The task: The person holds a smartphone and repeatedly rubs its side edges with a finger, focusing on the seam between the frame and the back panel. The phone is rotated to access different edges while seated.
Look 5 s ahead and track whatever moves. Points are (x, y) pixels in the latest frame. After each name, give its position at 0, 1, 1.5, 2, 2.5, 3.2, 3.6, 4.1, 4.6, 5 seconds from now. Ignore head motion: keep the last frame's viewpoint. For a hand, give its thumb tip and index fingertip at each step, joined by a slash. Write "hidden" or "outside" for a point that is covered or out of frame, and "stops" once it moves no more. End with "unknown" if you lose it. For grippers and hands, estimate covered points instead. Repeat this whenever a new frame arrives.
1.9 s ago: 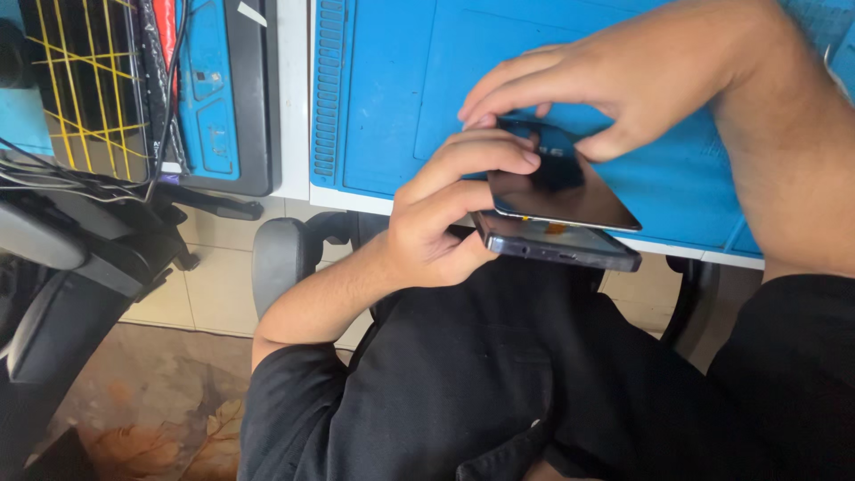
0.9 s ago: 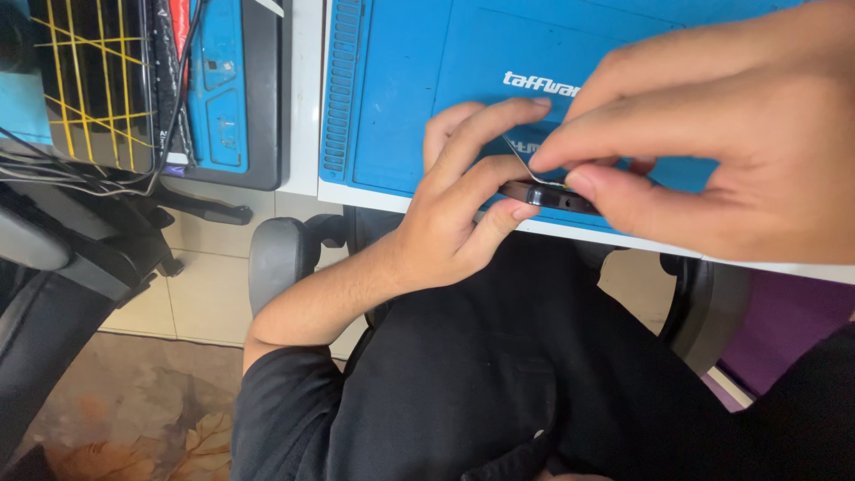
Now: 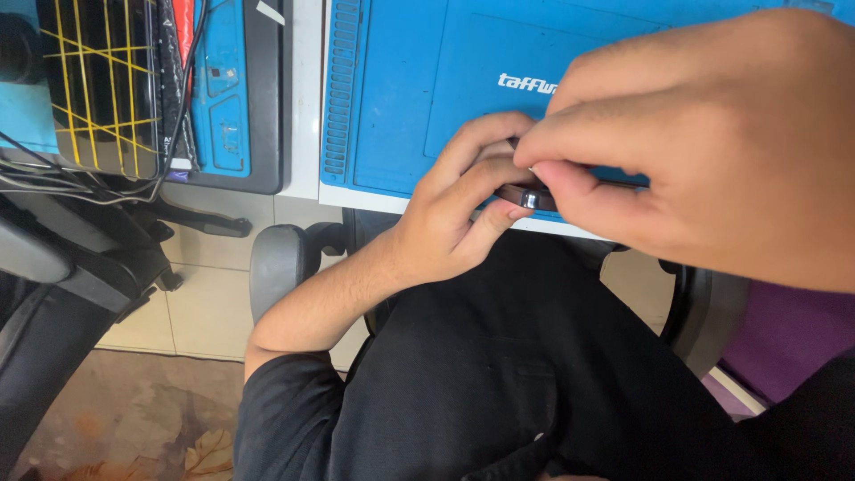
dark smartphone with loose panel: (537, 191) (555, 180) (539, 174) (540, 177) (586, 186) (568, 221) (531, 250) (524, 260) (553, 241) (572, 235)
left hand: (525, 204)/(535, 173) (532, 199)/(533, 171) (530, 191)/(534, 154) (524, 199)/(532, 158) (520, 203)/(524, 163) (509, 219)/(506, 180) (551, 252)/(528, 176) (562, 219)/(542, 164) (575, 221)/(539, 156) (586, 210)/(552, 149)
right hand: (550, 166)/(541, 161) (570, 161)/(542, 142) (539, 144)/(520, 132) (552, 152)/(539, 160) (656, 226)/(519, 170) (633, 266)/(491, 216) (589, 298)/(480, 238) (586, 300)/(474, 231) (607, 281)/(505, 216) (626, 274)/(536, 204)

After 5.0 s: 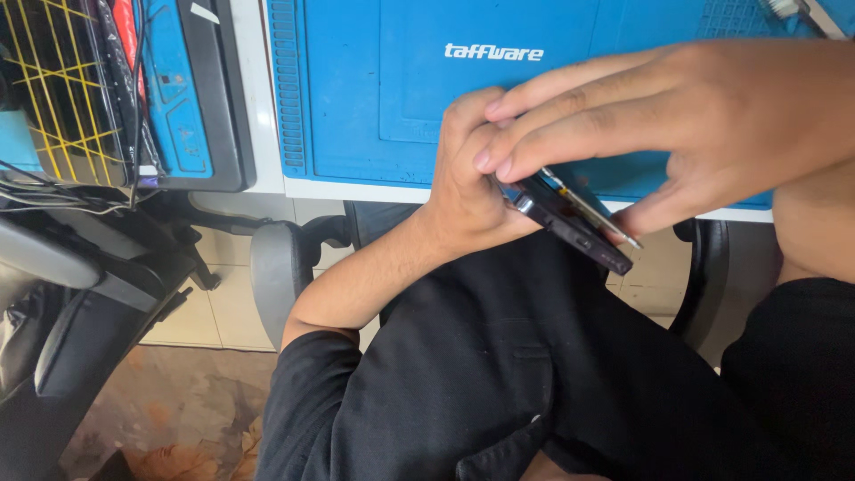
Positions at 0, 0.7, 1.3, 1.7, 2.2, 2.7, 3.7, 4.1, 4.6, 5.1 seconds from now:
dark smartphone with loose panel: (561, 207) (560, 214) (540, 217) (536, 225) (541, 214) (533, 223) (549, 155) (547, 150) (542, 147) (542, 102)
left hand: (584, 180)/(531, 118) (579, 179)/(526, 117) (571, 192)/(520, 115) (557, 181)/(519, 111) (571, 183)/(514, 105) (551, 183)/(516, 109) (515, 146)/(501, 91) (507, 138)/(491, 88) (506, 130)/(482, 75) (492, 117)/(471, 33)
right hand: (620, 244)/(508, 177) (602, 238)/(518, 172) (594, 243)/(501, 166) (589, 265)/(495, 174) (616, 279)/(539, 163) (600, 284)/(524, 187) (612, 119)/(597, 102) (602, 107)/(593, 90) (630, 59)/(604, 56) (601, 35)/(628, 38)

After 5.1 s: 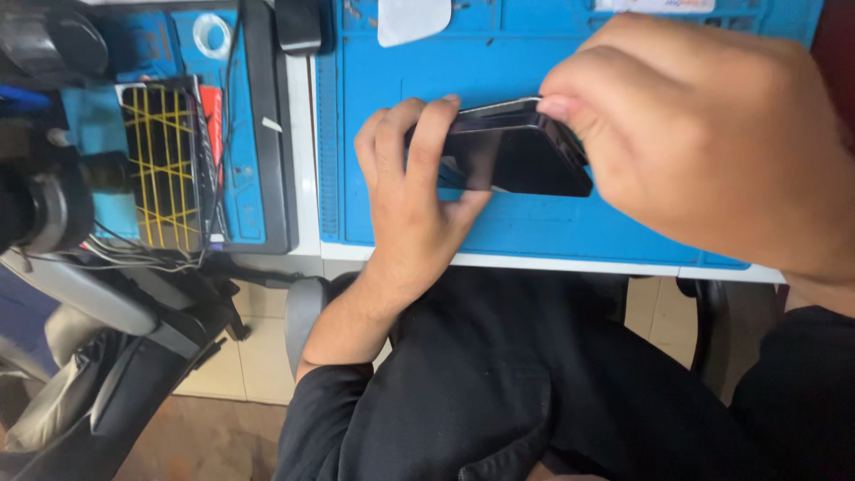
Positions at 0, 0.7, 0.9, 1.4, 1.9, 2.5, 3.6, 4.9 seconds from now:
dark smartphone with loose panel: (514, 151) (510, 169) (520, 169) (519, 157) (520, 161) (516, 154) (525, 158) (521, 171)
left hand: (479, 161)/(452, 98) (496, 193)/(468, 95) (500, 163)/(469, 93) (488, 147)/(458, 94) (485, 149)/(454, 92) (486, 150)/(456, 91) (486, 155)/(464, 98) (495, 158)/(464, 97)
right hand: (551, 101)/(573, 103) (617, 92)/(636, 108) (616, 84)/(618, 59) (575, 104)/(561, 86) (596, 120)/(555, 97) (584, 123)/(558, 89) (589, 114)/(569, 97) (605, 129)/(582, 96)

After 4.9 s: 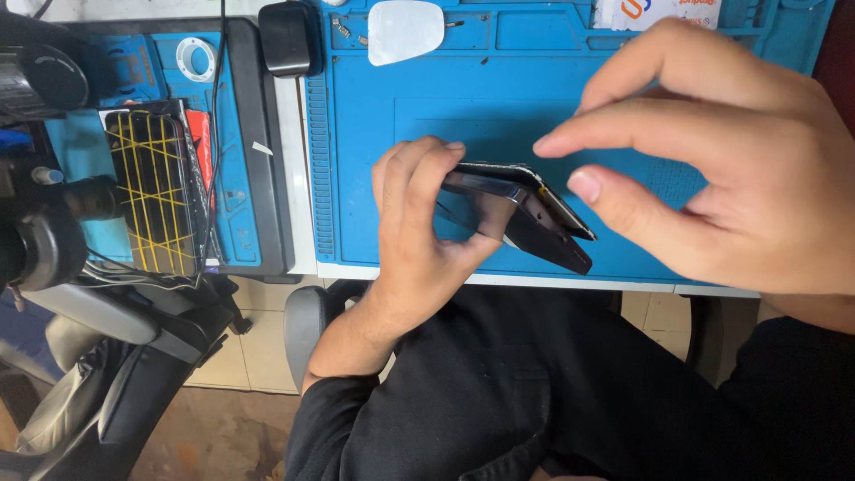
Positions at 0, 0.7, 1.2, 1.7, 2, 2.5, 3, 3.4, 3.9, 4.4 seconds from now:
dark smartphone with loose panel: (514, 211) (512, 185) (511, 216) (511, 202) stops
left hand: (492, 198)/(459, 149) (478, 182)/(455, 136) (500, 201)/(468, 150) (487, 190)/(454, 150) (481, 188)/(454, 150) (485, 191)/(456, 151) stops
right hand: (585, 177)/(562, 149) (574, 138)/(574, 145) (593, 139)/(618, 139) (558, 157)/(539, 148) (552, 166)/(541, 148) (557, 192)/(537, 165) (555, 180)/(548, 158) (559, 190)/(540, 162) (561, 181)/(551, 163) (556, 183)/(553, 161)

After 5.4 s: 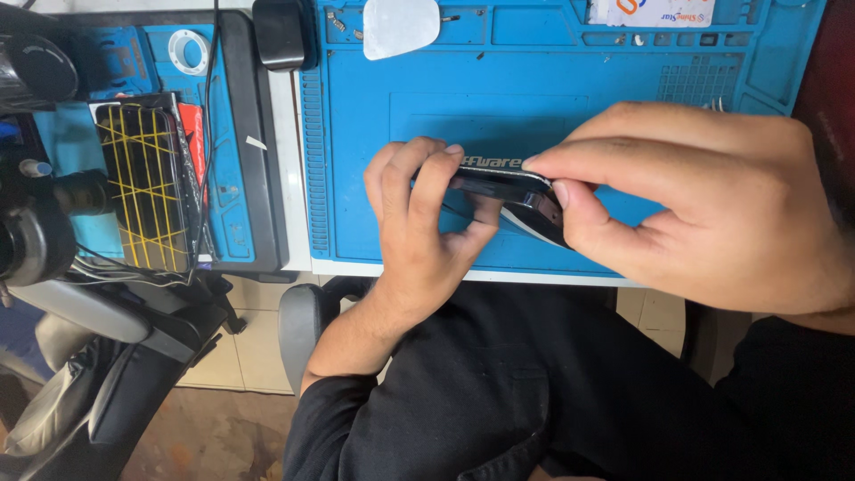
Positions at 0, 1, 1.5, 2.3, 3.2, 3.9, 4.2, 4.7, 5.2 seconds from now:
right hand: (555, 181)/(549, 159) (557, 180)/(546, 159) (558, 184)/(539, 159) (554, 180)/(543, 162) (568, 198)/(537, 165) (557, 194)/(562, 171) (569, 190)/(581, 179) (586, 200)/(598, 190) (560, 176)/(541, 164)

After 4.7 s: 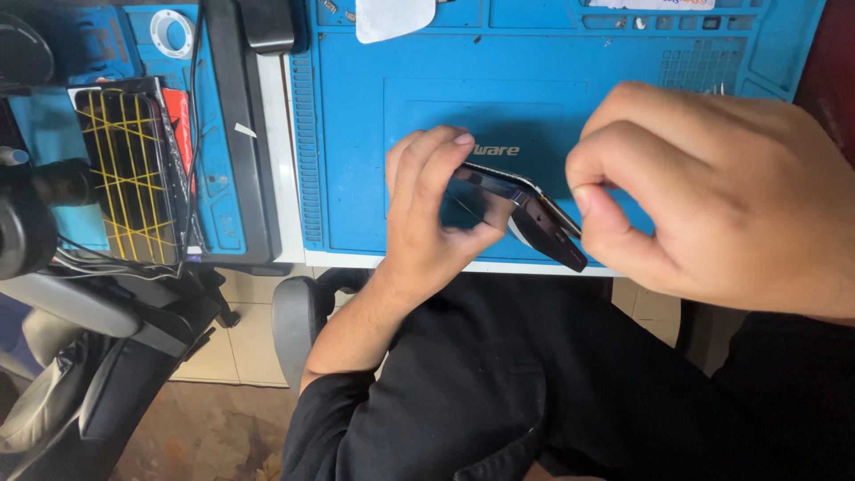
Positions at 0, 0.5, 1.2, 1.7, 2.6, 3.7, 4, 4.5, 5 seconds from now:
left hand: (490, 187)/(466, 139) (490, 181)/(464, 136) (498, 183)/(455, 146) (495, 184)/(463, 149) (494, 192)/(458, 159) (494, 189)/(464, 157) (496, 186)/(467, 157) (497, 186)/(471, 157) (497, 197)/(460, 149)
right hand: (591, 193)/(605, 183) (565, 168)/(545, 155) (565, 187)/(539, 165) (570, 187)/(544, 173) (569, 208)/(527, 187) (573, 219)/(564, 187) (580, 214)/(599, 202) (591, 215)/(611, 211) (632, 225)/(644, 233)

